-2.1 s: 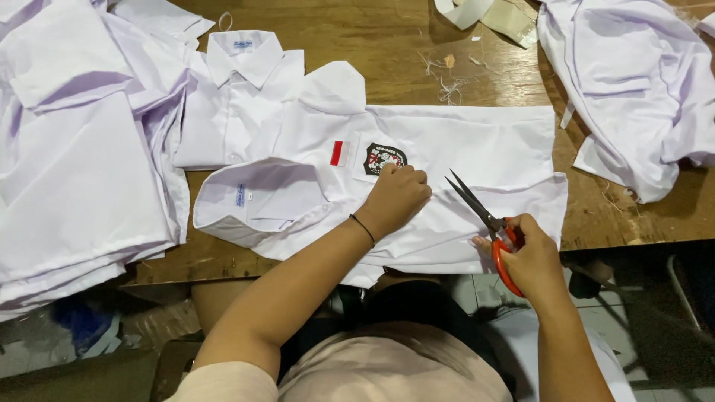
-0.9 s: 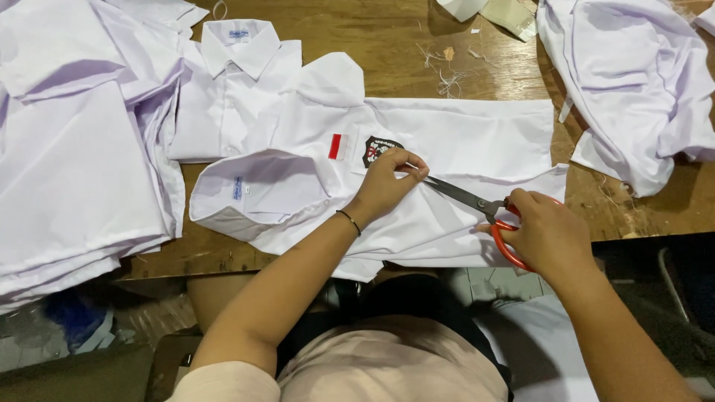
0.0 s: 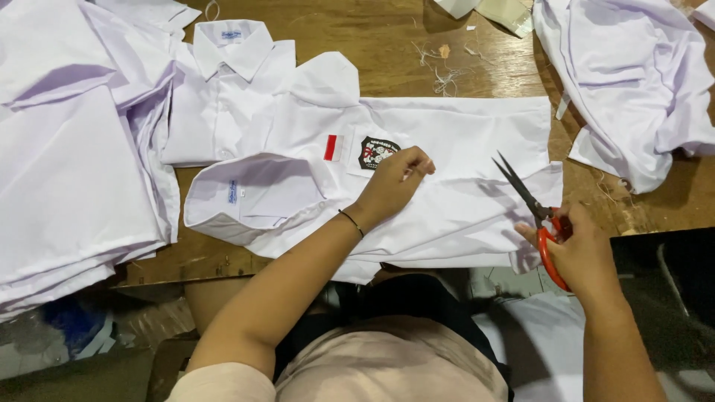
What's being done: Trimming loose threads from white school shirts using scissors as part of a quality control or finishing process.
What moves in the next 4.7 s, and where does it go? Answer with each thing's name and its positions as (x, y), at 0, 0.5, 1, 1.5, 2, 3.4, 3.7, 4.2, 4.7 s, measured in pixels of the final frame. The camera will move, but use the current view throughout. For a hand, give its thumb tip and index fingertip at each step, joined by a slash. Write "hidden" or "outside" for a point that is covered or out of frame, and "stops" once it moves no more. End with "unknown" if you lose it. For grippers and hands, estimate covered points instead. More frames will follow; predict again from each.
red-handled scissors: (541, 214) (557, 227) (554, 225) (546, 223) (536, 214) (580, 232) (580, 233) (572, 235) (557, 247)
left hand: (429, 164)/(430, 174) (485, 188)/(482, 184) (481, 173)/(484, 179) (486, 160)/(487, 155) (486, 163)/(489, 157) (473, 162)/(484, 156) (483, 191)/(489, 165) (493, 210)/(497, 194) (488, 197)/(485, 201)
right hand: (518, 231)/(555, 231) (534, 239)/(574, 251) (531, 241)/(576, 248) (528, 242)/(560, 238) (524, 231)/(565, 227) (556, 239)/(584, 242) (557, 241)/(585, 243) (551, 239)/(575, 237) (536, 263)/(567, 258)

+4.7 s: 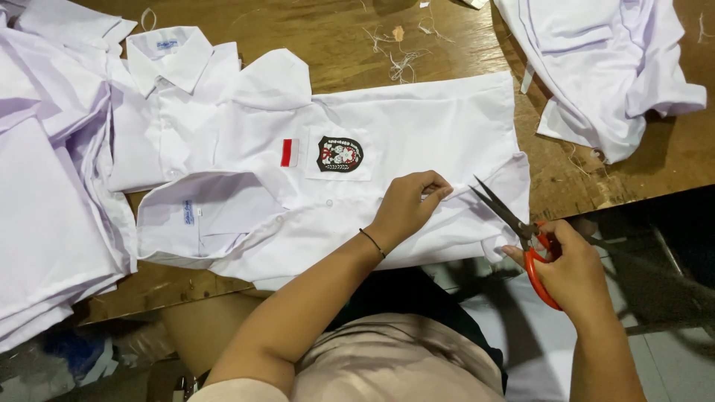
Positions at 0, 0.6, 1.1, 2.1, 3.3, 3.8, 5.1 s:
red-handled scissors: (525, 232) (515, 219) (509, 222) (564, 195) (575, 185) (590, 188) (447, 119)
left hand: (448, 189)/(447, 193) (436, 182)/(436, 186) (440, 188)/(438, 191) (427, 181)/(436, 166) (460, 206)/(475, 208) (439, 206)/(444, 212) (319, 264)/(331, 257)
right hand: (505, 252)/(537, 243) (507, 240)/(545, 223) (506, 243)/(541, 232) (544, 200)/(561, 205) (538, 193)/(559, 193) (537, 204)/(567, 187) (440, 148)/(465, 129)

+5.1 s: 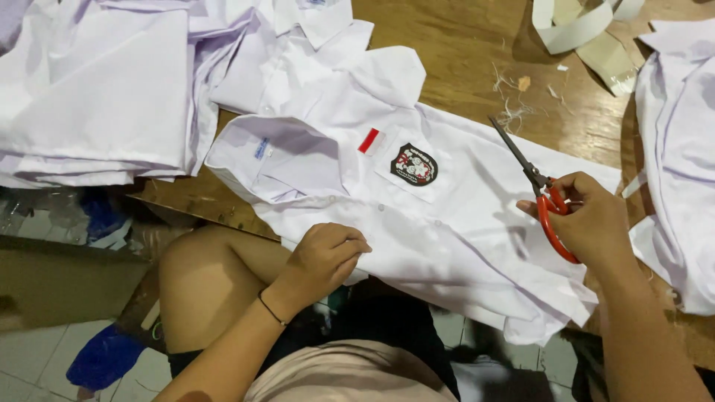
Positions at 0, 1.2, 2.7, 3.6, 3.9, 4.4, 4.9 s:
red-handled scissors: (540, 182) (489, 98) (496, 104) stops
white school shirt with badge and flag patch: (400, 204) (370, 187) (389, 210) (398, 206) stops
left hand: (353, 250)/(367, 250) (282, 209)/(291, 208) (279, 219)/(291, 214) (216, 141)/(213, 141) (244, 144)/(235, 137) (352, 226)/(364, 214) (414, 264)/(428, 236)
right hand: (518, 205)/(552, 199) (508, 113)/(504, 99) (575, 295)/(570, 284) (634, 265)/(637, 269) (602, 273)/(600, 279) (484, 250)/(488, 240) (452, 232)/(452, 232)

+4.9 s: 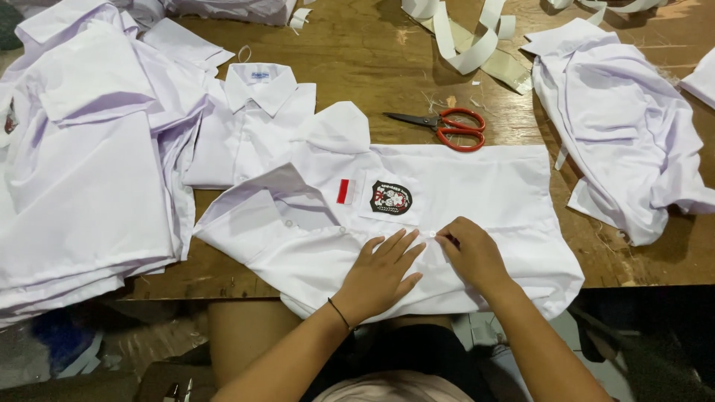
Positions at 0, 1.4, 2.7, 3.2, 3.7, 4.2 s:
right hand: (440, 238)/(440, 238) (440, 241)/(442, 238) (441, 239)/(442, 238) (462, 228)/(464, 230) (553, 224)/(559, 215) (479, 263)/(480, 261)

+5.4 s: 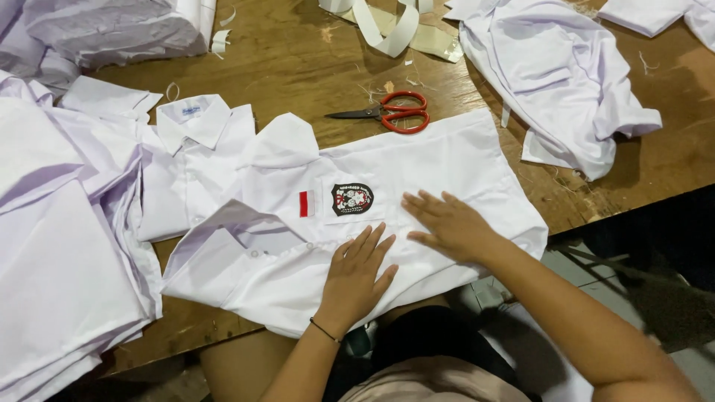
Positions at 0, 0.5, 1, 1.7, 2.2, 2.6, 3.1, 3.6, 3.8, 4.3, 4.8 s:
right hand: (407, 235)/(405, 204) (435, 208)/(425, 183) (506, 183)/(521, 148) (484, 201)/(486, 173) (384, 212)/(377, 180) (451, 164)/(453, 142) (395, 198)/(384, 179) (449, 158)/(456, 131) (399, 199)/(387, 180) (473, 147)/(486, 121) (483, 143)/(505, 119)

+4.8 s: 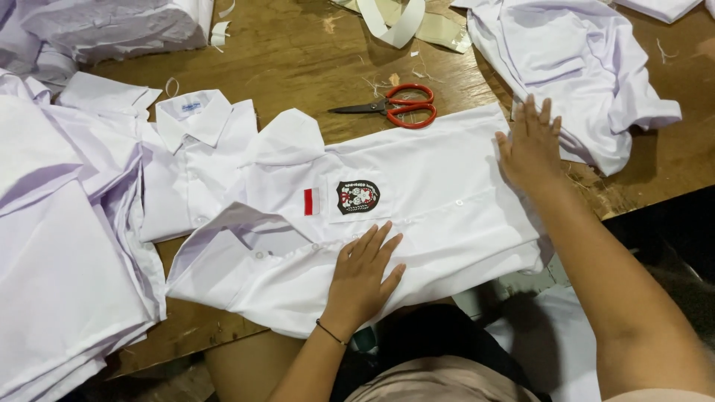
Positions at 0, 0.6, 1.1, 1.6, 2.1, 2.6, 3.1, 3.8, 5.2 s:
white school shirt with badge and flag patch: (364, 229) (363, 229) (364, 229) (362, 229) (362, 228) (358, 231) (355, 234) (355, 224) (316, 219)
left hand: (403, 267)/(399, 238) (403, 266)/(399, 239) (402, 267)/(398, 239) (400, 267)/(398, 238) (399, 265)/(396, 236) (398, 257)/(393, 227) (321, 177)/(309, 156) (321, 175)/(314, 153) (218, 170)/(204, 162)
right hand: (493, 137)/(516, 111) (485, 139)/(496, 114) (466, 136)/(482, 114) (452, 131)/(463, 109) (456, 173)/(456, 141) (445, 190)/(441, 178) (329, 159)/(330, 147) (348, 121)/(350, 109) (329, 114)/(326, 112)

